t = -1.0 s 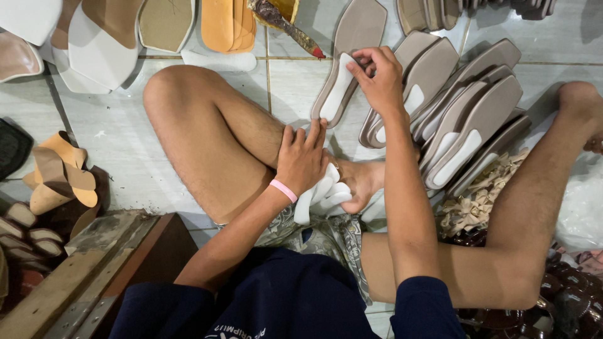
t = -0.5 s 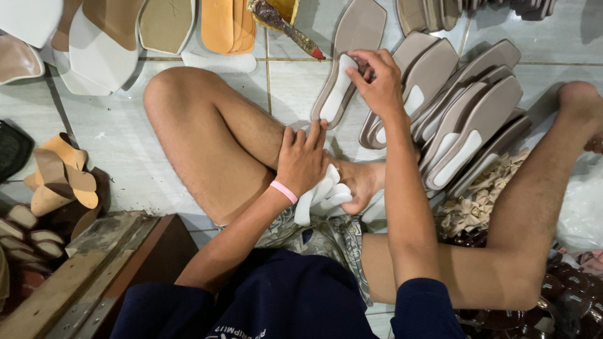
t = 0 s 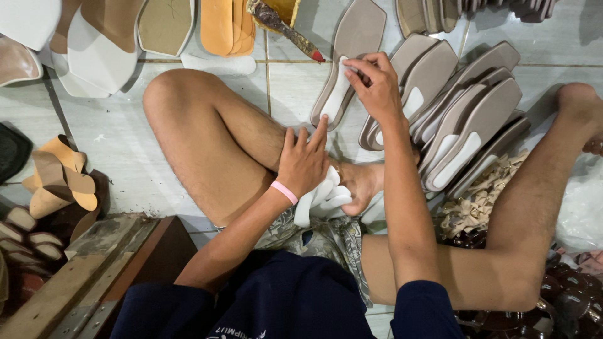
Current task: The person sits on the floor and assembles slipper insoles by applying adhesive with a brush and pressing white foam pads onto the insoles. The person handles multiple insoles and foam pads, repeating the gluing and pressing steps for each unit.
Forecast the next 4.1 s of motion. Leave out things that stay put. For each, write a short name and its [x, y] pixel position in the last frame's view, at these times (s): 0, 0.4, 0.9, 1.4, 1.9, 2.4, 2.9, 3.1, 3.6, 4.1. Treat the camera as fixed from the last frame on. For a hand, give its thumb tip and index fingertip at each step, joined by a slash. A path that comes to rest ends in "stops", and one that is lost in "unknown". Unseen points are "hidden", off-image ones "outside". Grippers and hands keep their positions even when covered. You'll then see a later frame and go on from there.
left hand: [325, 158]/[320, 125] [325, 155]/[322, 128] [325, 155]/[324, 120] [324, 154]/[322, 125] [316, 114]/[334, 86] [323, 116]/[341, 72] [320, 119]/[340, 67] [327, 114]/[340, 66] [320, 100]/[338, 69] [309, 113]/[321, 86]
right hand: [346, 74]/[347, 60] [342, 80]/[345, 61] [331, 109]/[342, 64] [329, 112]/[342, 67] [332, 114]/[341, 74] [335, 110]/[339, 81] [335, 123]/[331, 100] [340, 126]/[332, 115] [335, 119]/[340, 94] [332, 121]/[350, 87]

